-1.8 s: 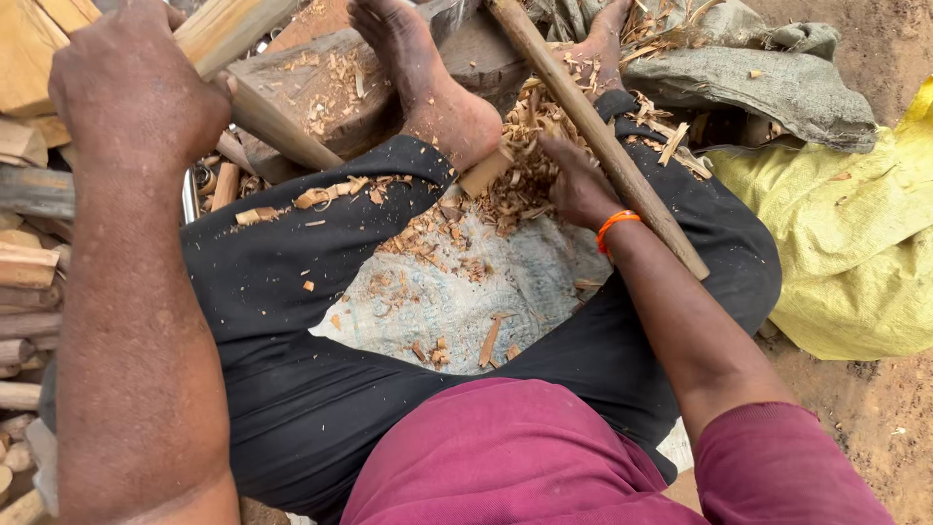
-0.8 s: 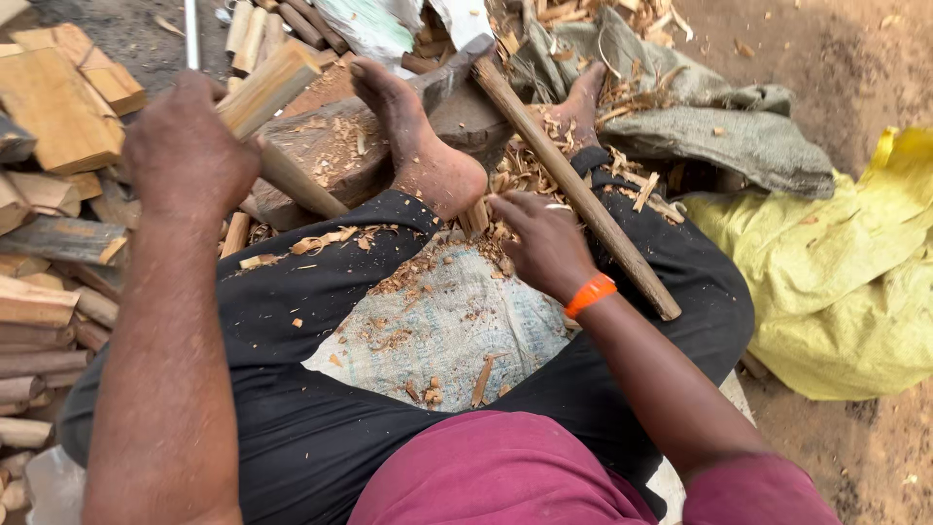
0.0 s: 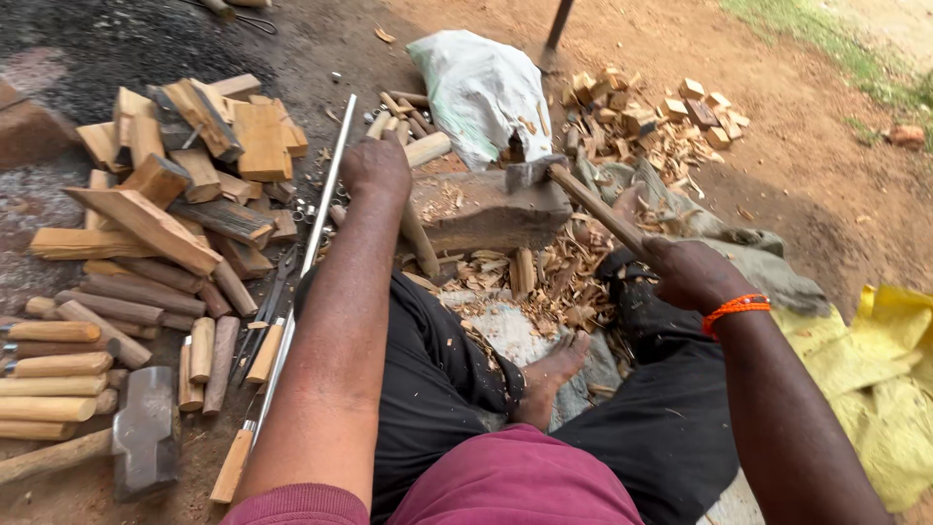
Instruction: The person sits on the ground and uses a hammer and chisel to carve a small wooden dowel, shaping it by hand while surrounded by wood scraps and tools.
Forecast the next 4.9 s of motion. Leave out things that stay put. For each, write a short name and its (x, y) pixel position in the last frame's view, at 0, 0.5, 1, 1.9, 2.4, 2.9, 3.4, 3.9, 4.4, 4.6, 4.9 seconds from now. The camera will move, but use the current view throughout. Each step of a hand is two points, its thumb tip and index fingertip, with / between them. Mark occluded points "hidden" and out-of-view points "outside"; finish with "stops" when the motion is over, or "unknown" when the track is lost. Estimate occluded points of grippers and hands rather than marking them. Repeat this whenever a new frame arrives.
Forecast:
short light wooden dowel: (424, 150) (420, 164) (439, 161) (402, 125) (396, 151) (392, 174) (515, 293) (483, 267) (425, 147) stops
adze with wooden handle: (595, 207) (599, 200) (602, 210) (572, 197) (571, 182) (519, 178) (535, 175) (541, 173) (532, 179) (517, 173) (514, 120)
small hammer with long wooden handle: (417, 236) (413, 241) (422, 241) (471, 321) (471, 321) (471, 321) (475, 303) (465, 324) (456, 307) stops
left hand: (386, 167)/(376, 144) (391, 183)/(375, 160) (411, 193)/(403, 166) (398, 138)/(416, 135) (406, 162)/(404, 157) (405, 163)/(411, 172) (511, 322)/(476, 289) (482, 283)/(466, 271) (393, 120)/(435, 142) (414, 118)/(430, 136) (417, 120)/(432, 134)
right hand: (666, 280)/(644, 249) (670, 243)/(648, 232) (663, 267)/(642, 230) (567, 237)/(579, 186) (573, 224)/(577, 167) (542, 228)/(521, 170) (561, 236)/(542, 181) (562, 232)/(548, 176) (535, 217)/(531, 165) (529, 208)/(519, 159) (510, 157)/(514, 111)

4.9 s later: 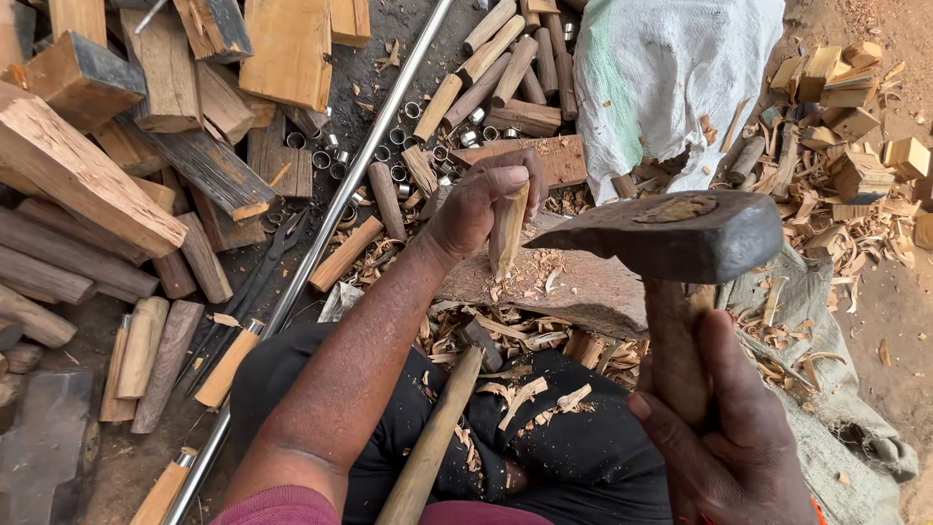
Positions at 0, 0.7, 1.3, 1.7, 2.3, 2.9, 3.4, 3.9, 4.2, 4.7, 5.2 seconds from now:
adze with wooden handle: (681, 321) (635, 299) (706, 312) (612, 302) (688, 300) (629, 302) (574, 294) (566, 293) (674, 306) (572, 302) (558, 300)
left hand: (519, 177)/(530, 201) (526, 186)/(534, 210) (522, 180)/(530, 205) (514, 173)/(528, 199) (510, 164)/(524, 197) (516, 173)/(528, 204) (516, 172)/(528, 201) (515, 174)/(529, 198) (519, 175)/(530, 197) (499, 158)/(519, 191) (515, 179)/(525, 202)
right hand: (634, 405)/(693, 310) (618, 390)/(663, 297) (645, 407)/(715, 306) (587, 389)/(623, 291) (654, 395)/(720, 291) (602, 382)/(651, 276) (583, 382)/(609, 280) (582, 374)/(606, 277) (605, 381)/(647, 280) (569, 381)/(594, 289) (590, 386)/(620, 295)

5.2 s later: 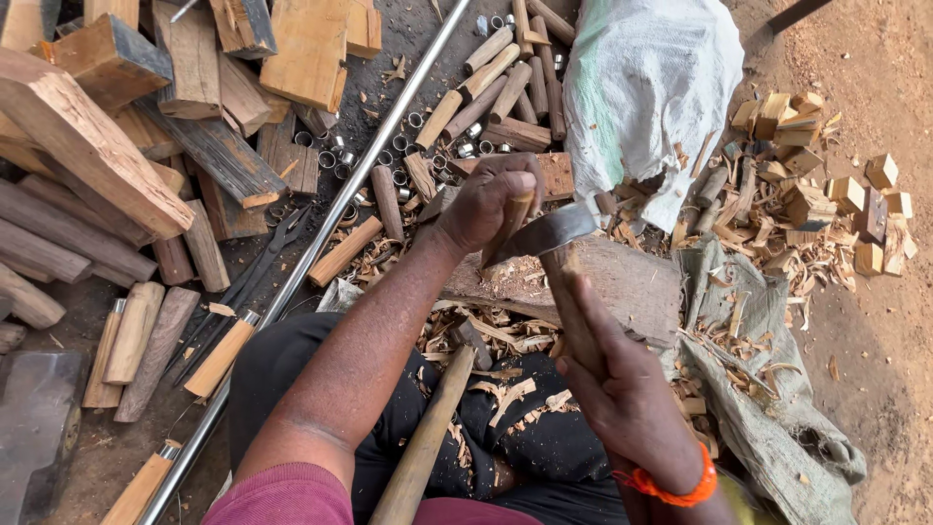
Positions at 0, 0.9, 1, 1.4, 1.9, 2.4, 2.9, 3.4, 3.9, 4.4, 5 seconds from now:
adze with wooden handle: (566, 284) (550, 295) (583, 290) (561, 289) (557, 298) (624, 280) (577, 284) (546, 291) (552, 295) (557, 300) (581, 276)
left hand: (527, 173)/(533, 197) (524, 171)/(529, 191) (527, 168)/(529, 186) (534, 177)/(531, 193) (530, 170)/(529, 189) (519, 171)/(525, 197) (519, 169)/(525, 194) (512, 165)/(523, 189) (514, 160)/(521, 179) (512, 152)/(520, 182) (519, 178)/(524, 199)
right hand: (591, 366)/(625, 279) (559, 369)/(578, 284) (574, 369)/(596, 285) (562, 358)/(583, 270) (551, 366)/(568, 288) (600, 369)/(651, 274) (570, 364)/(602, 268) (552, 362)/(577, 270) (550, 363)/(574, 274) (547, 363)/(568, 283) (576, 353)/(611, 262)

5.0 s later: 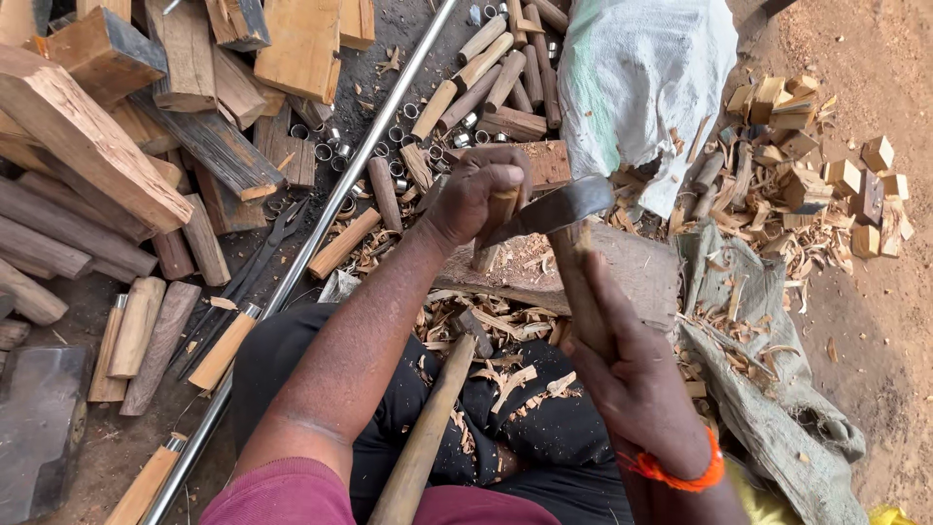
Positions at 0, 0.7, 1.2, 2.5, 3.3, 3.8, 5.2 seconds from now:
adze with wooden handle: (577, 268) (638, 284) (676, 295) (558, 280) (728, 285) (689, 265) (611, 282)
right hand: (574, 345)/(605, 253) (608, 377)/(648, 286) (627, 377)/(681, 286) (577, 376)/(612, 283) (643, 367)/(733, 269) (629, 350)/(692, 259) (581, 359)/(612, 271)

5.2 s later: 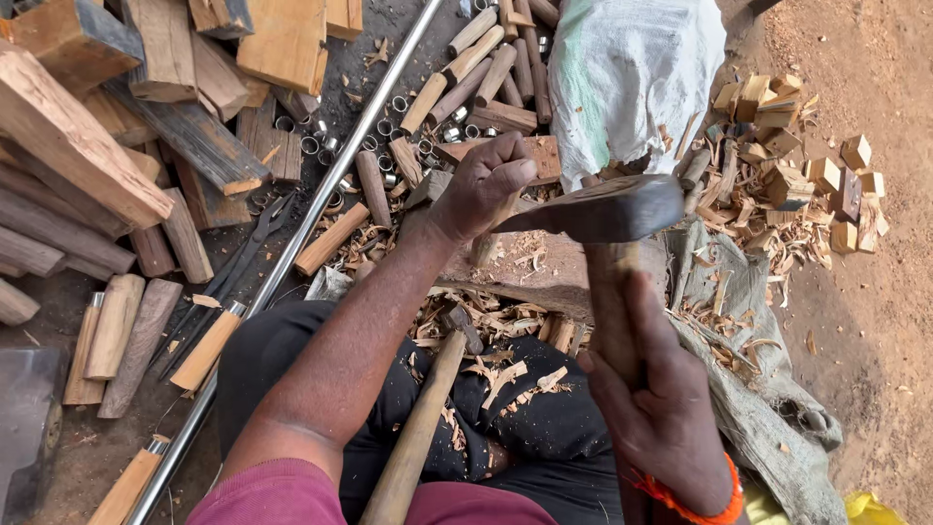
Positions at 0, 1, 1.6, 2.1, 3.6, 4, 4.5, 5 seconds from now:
short light wooden dowel: (488, 238) (496, 222) stops
adze with wooden handle: (615, 283) (548, 285) (599, 268) (668, 269) (629, 275) (602, 273) (596, 278) (594, 287)
left hand: (529, 169)/(509, 180) (515, 170)/(521, 188) (515, 162)/(516, 182) (505, 159)/(514, 187) (505, 162)/(510, 188) (509, 167)/(514, 187) (509, 158)/(503, 176) (531, 162)/(504, 174)
right hand: (583, 360)/(618, 272) (551, 352)/(569, 265) (584, 359)/(618, 273) (629, 364)/(685, 276) (611, 377)/(669, 287) (579, 363)/(614, 276) (574, 360)/(610, 276) (569, 364)/(601, 282)

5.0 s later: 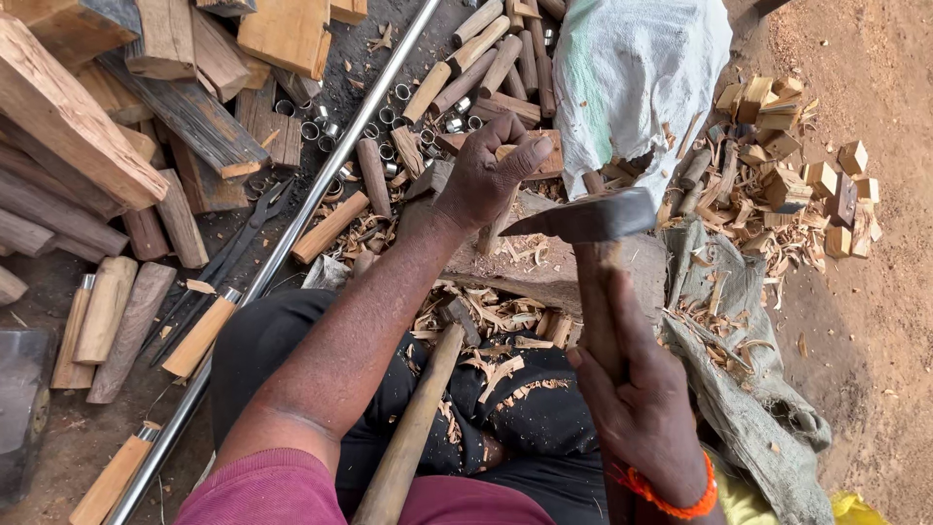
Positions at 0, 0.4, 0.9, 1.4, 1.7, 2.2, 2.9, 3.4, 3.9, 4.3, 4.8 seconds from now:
adze with wooden handle: (602, 280) (611, 273) (582, 274) (583, 272) (587, 271) (575, 265) (637, 267) (674, 281) (623, 274) (598, 273) (593, 258)
left hand: (541, 151)/(512, 162) (525, 146)/(512, 159) (512, 148)/(523, 175) (518, 156)/(522, 184) (512, 147)/(517, 174) (518, 157)/(523, 173) (517, 153)/(524, 185) (517, 157)/(523, 186) (511, 140)/(505, 157) (502, 135)/(515, 166) (514, 152)/(519, 181)
right hand: (574, 356)/(609, 275) (585, 355)/(618, 272) (571, 357)/(603, 271) (568, 344)/(597, 256) (555, 352)/(593, 264) (573, 340)/(611, 250) (585, 347)/(626, 263) (602, 356)/(661, 268) (585, 353)/(630, 273) (587, 351)/(623, 270) (577, 342)/(612, 249)

